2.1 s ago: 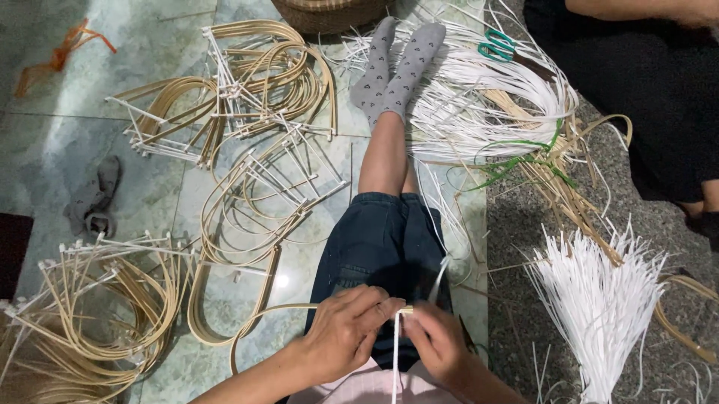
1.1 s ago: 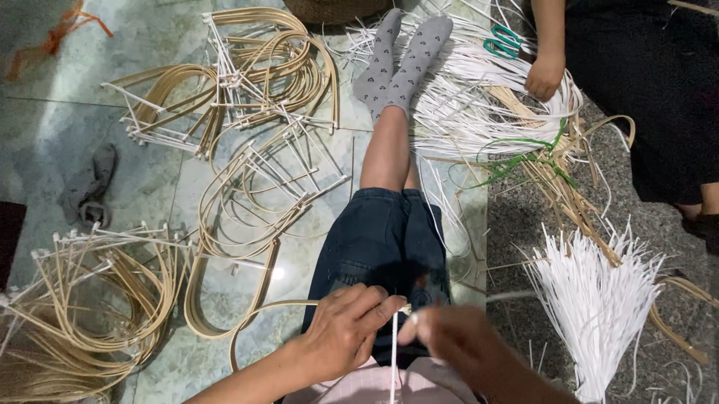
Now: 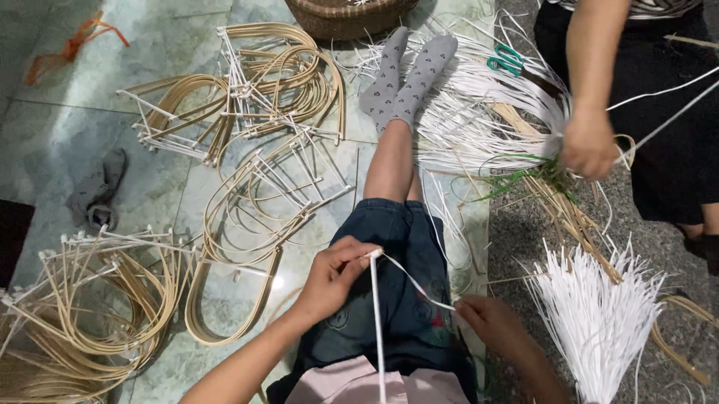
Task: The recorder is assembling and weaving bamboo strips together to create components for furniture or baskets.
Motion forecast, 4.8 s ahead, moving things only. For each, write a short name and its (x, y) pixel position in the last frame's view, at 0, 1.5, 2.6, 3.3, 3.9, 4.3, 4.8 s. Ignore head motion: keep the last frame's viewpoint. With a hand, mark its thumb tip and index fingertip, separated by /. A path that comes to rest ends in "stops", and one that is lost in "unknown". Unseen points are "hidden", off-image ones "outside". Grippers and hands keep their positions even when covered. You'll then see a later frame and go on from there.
bamboo arch with white-wrapped crossbar: (348, 309) (364, 316) (367, 318) (373, 329) (335, 324) (334, 349) (396, 367)
white binding strip: (416, 285) (419, 293) (401, 285) (423, 324) (371, 274) (370, 284) (383, 298)
left hand: (368, 262)/(380, 253) (387, 278)/(397, 271) (390, 288)/(400, 281) (396, 303)/(406, 298) (390, 300)/(404, 287) (399, 309)/(411, 305) (406, 331)/(414, 333)
right hand: (455, 303)/(458, 315) (419, 277)/(421, 274) (403, 287)/(409, 284) (405, 295)/(403, 285) (443, 279)/(433, 260) (428, 310)/(430, 318) (409, 299)/(405, 292)

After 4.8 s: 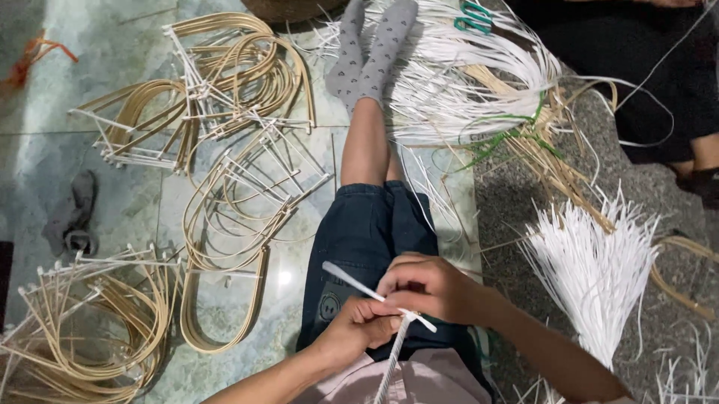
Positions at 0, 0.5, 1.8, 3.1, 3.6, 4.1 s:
bamboo arch with white-wrapped crossbar: (391, 361) (361, 363) (221, 174) (374, 198) (314, 184) (239, 173)
green-handled scissors: hidden hidden hidden (431, 338) (449, 331) hidden
white binding strip: (371, 294) (364, 279) (331, 257) (442, 257) (433, 217) hidden
left hand: (399, 323)/(408, 324) (384, 325)/(403, 321) (261, 208)/(270, 207) (402, 273)/(412, 267) (348, 251)/(357, 239) (312, 240)/(315, 231)
right hand: (395, 293)/(391, 285) (357, 275)/(370, 278) (365, 316)/(371, 311) (425, 350)/(420, 326) (442, 331)/(445, 315) (485, 358)/(494, 350)

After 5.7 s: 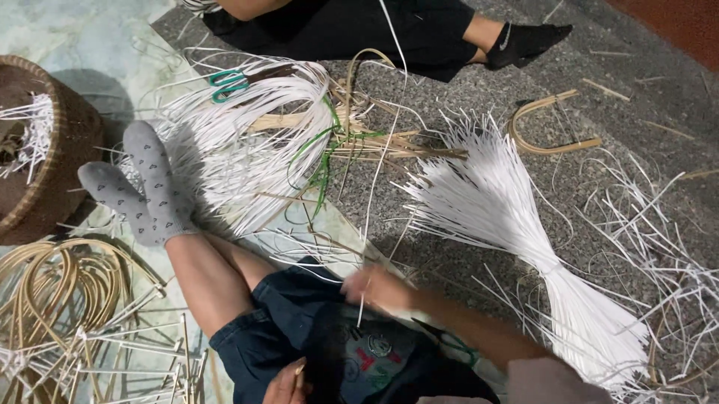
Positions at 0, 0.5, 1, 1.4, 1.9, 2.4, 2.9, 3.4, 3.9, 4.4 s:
long curved bamboo strip: hidden hidden (186, 375) (187, 386) (170, 394) outside outside outside outside outside
short straight bamboo stick: hidden hidden (376, 159) (368, 175) (355, 200) (336, 236) (229, 383) (221, 387) (214, 386) outside
right hand: (369, 285)/(358, 281) (429, 156)/(426, 150) (389, 178)/(390, 170) (375, 191)/(373, 182) (361, 202)/(360, 197) (338, 237)/(336, 238) (284, 373)/(277, 374) outside/(270, 403) outside/(277, 403) outside

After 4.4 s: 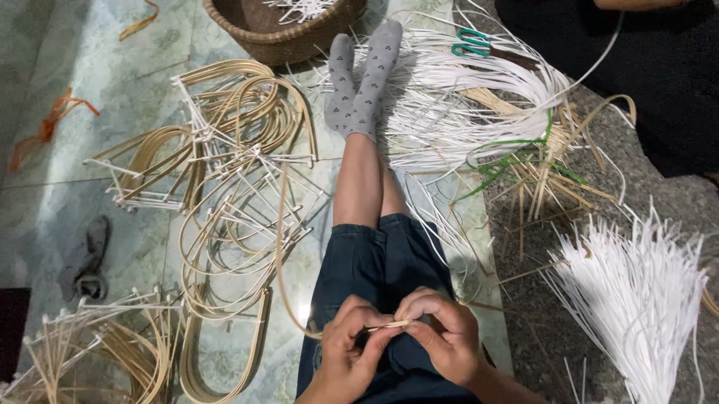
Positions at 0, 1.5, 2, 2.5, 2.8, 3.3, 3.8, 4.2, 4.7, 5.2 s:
long curved bamboo strip: (281, 286) hidden (293, 237) (292, 282) (302, 283) (278, 318) (310, 320) (310, 316) (331, 318) (330, 316)
short straight bamboo stick: (388, 325) hidden (307, 284) (347, 319) (365, 329) (353, 329) (394, 363) (381, 343) (386, 331) (397, 334)
long white binding strip: hidden outside (538, 402) (530, 319) (349, 311) (425, 328) (422, 338) (455, 362) (444, 381) (442, 379)
right hand: (405, 323)/(407, 316) outside outside (522, 277)/(518, 270) (390, 320)/(386, 318) (553, 342)/(552, 335) (411, 310)/(405, 306) (457, 271)/(447, 267) (429, 320)/(430, 310) (432, 320)/(434, 316)

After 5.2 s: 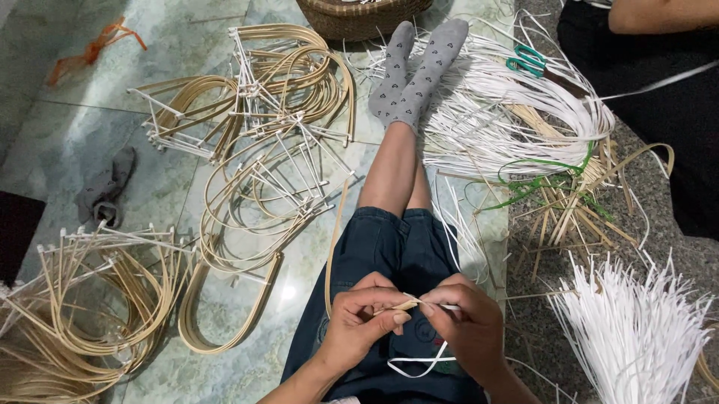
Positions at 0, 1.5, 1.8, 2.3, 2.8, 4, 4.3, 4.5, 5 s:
long curved bamboo strip: (328, 281) (307, 275) (289, 251) (316, 260) (315, 260) (316, 257) (314, 242) (323, 242) (340, 253)
short straight bamboo stick: (388, 311) (374, 306) (366, 298) (378, 303) (383, 304) (400, 321) (390, 301) (402, 319) (392, 325)
long white binding strip: (421, 361) (407, 343) (460, 312) (434, 313) (440, 304) (450, 319) (444, 344) (460, 333) (427, 344)
left hand: (403, 317)/(409, 301) (401, 314)/(408, 296) (415, 311)/(428, 304) (424, 323)/(418, 316) (423, 315)/(431, 309) (436, 355)/(453, 342) (434, 328)/(455, 304) (451, 358)/(460, 336) (427, 351)/(429, 331)
right hand: (422, 306)/(426, 303) (423, 310)/(427, 298) (439, 306)/(444, 295) (446, 313)/(445, 300) (442, 308)/(456, 316) (455, 297)/(454, 311) (444, 376)/(435, 376) (482, 311)/(469, 327) (392, 337)/(393, 320)

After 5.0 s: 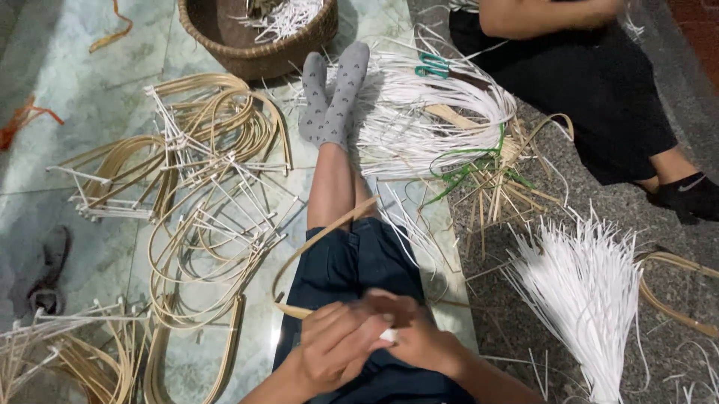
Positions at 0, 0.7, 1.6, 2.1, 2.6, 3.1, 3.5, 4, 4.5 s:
long curved bamboo strip: (283, 269) (288, 244) (315, 204) (317, 204) (311, 210) (310, 211) (311, 206) (302, 210) (305, 205)
short straight bamboo stick: (354, 325) (389, 322) (261, 205) (304, 241) (357, 214) (351, 238) (333, 230) (365, 243) (338, 232)
long white binding strip: (390, 334) (395, 309) (324, 261) (295, 277) (311, 298) (328, 229) (326, 297) (303, 278) (335, 270)
left hand: (387, 340)/(382, 320) (334, 354)/(341, 320) (226, 273)/(224, 262) (288, 296)/(288, 278) (323, 305)/(319, 289) (303, 300)/(300, 286) (301, 302)/(303, 287) (305, 302)/(300, 285) (298, 295)/(297, 284)
right hand: (361, 338)/(358, 321) (421, 314)/(431, 298) (652, 223)/(648, 215) (308, 281)/(304, 263) (317, 293)/(306, 280) (368, 179)/(364, 173) (331, 307)/(328, 302) (303, 266)/(306, 259) (358, 262)/(352, 260)

